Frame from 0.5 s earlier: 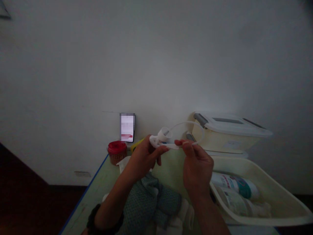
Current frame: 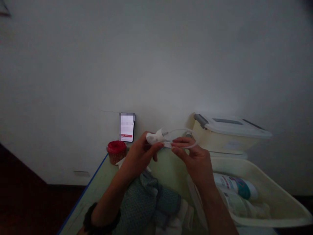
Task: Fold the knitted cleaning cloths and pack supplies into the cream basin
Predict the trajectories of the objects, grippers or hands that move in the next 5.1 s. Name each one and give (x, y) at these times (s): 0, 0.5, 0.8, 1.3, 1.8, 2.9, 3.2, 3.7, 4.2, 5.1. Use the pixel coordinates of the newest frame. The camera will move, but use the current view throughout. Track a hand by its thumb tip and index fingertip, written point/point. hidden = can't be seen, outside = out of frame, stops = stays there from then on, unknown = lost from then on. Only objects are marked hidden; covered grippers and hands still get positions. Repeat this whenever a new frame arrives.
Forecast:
white spray nozzle with tube: (159, 138) (162, 136) (162, 136) (162, 136) (161, 138) (164, 140) (164, 141) (166, 144) (168, 145) (168, 151)
left hand: (163, 143)/(157, 145) (161, 143)/(161, 147) (160, 144)/(161, 147) (158, 143)/(161, 144) (153, 142)/(156, 144) (162, 150)/(162, 145) (162, 152)/(164, 151) (164, 155)/(166, 156) (167, 158)/(166, 160) (167, 159)/(169, 159)
right hand: (172, 148)/(172, 145) (175, 145)/(174, 145) (176, 145)/(175, 145) (176, 146)/(175, 145) (171, 148)/(170, 147) (181, 146)/(181, 145) (178, 150)/(177, 148) (177, 148)/(175, 149) (173, 150)/(175, 152) (180, 145)/(181, 148)

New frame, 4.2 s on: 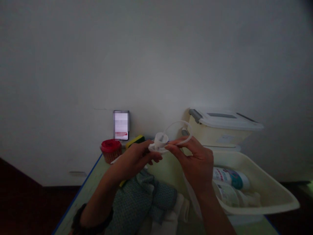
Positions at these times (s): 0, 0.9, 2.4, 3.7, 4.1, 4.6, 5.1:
right hand: (167, 146)/(168, 148) (174, 141)/(175, 144) (165, 149)/(169, 149) (170, 146)/(170, 145) (166, 148)/(166, 149) (165, 148)/(166, 150) (169, 151)/(169, 153)

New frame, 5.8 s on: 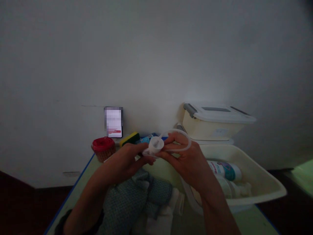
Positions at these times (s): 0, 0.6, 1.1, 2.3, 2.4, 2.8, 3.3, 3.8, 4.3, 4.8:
white spray nozzle with tube: (156, 146) (157, 143) (157, 142) (225, 154) (226, 156) (227, 156) (224, 156) (161, 163) (151, 167) (159, 168)
cream plastic storage basin: (238, 177) (238, 177) (238, 177) (235, 182) (230, 178) (228, 176) (213, 178) (159, 187) (158, 185) (155, 180)
left hand: (153, 159)/(155, 159) (156, 155)/(154, 158) (153, 154)/(151, 153) (201, 154)/(191, 147) (202, 157)/(191, 147) (198, 155)/(192, 148) (172, 153)/(170, 141) (128, 164)/(129, 150) (127, 163)/(128, 150) (130, 159)/(134, 149)
right hand: (157, 152)/(157, 155) (160, 149)/(165, 135) (173, 146)/(184, 119) (224, 166)/(217, 145) (228, 168)/(218, 148) (229, 167)/(221, 151) (224, 172)/(214, 150) (158, 180)/(155, 158) (149, 178)/(148, 156) (165, 170)/(164, 161)

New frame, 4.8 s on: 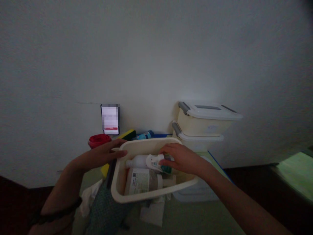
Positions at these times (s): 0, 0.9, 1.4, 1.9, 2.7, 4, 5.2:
cream plastic storage basin: (151, 172) (152, 171) (151, 171) (152, 172) (150, 192) (157, 197) (157, 197)
white lid with grey handle: (197, 186) (197, 186) (201, 186) (226, 166) (184, 162) (158, 154) (161, 161)
left hand: (127, 153)/(131, 145) (139, 148)/(137, 142) (137, 146)/(139, 143) (137, 143)/(140, 143) (145, 137)/(146, 130) unknown
right hand: (160, 163)/(159, 156) (190, 153)/(183, 151) (189, 175)/(186, 168) (228, 163)/(220, 158) (187, 149)/(177, 144) (183, 144)/(176, 135) (179, 145)/(180, 144)

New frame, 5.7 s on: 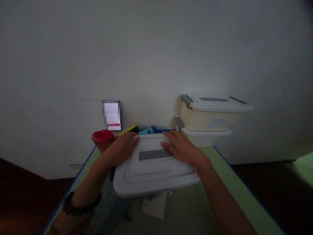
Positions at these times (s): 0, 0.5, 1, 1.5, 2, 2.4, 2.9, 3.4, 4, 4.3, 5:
left hand: (140, 137)/(140, 138) (156, 163)/(152, 144) (144, 152)/(144, 143) (125, 151)/(127, 143) (111, 142)/(122, 136) (109, 142)/(128, 155) (114, 142)/(128, 160) (133, 142)/(128, 159) (165, 167)/(171, 153) (164, 168)/(173, 155) (162, 163)/(168, 148)
right hand: (163, 143)/(163, 133) (165, 140)/(165, 133) (175, 147)/(171, 136) (185, 146)/(182, 136) (197, 140)/(186, 136) (196, 141)/(184, 139) (193, 144)/(179, 144) (193, 142)/(179, 144) (191, 142)/(181, 142) unknown

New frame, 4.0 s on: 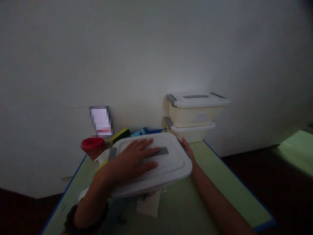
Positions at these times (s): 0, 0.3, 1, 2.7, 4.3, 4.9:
cream plastic storage basin: (151, 191) (151, 190) (151, 190) (150, 187) (209, 181) (199, 177)
white lid with grey handle: (150, 161) (150, 161) (149, 161) (148, 158) (209, 154) (199, 150)
left hand: (153, 164)/(159, 150) (152, 165)/(160, 151) (151, 161)/(156, 145) (135, 141)/(134, 138) (185, 146)/(173, 135) (170, 118)/(167, 116)

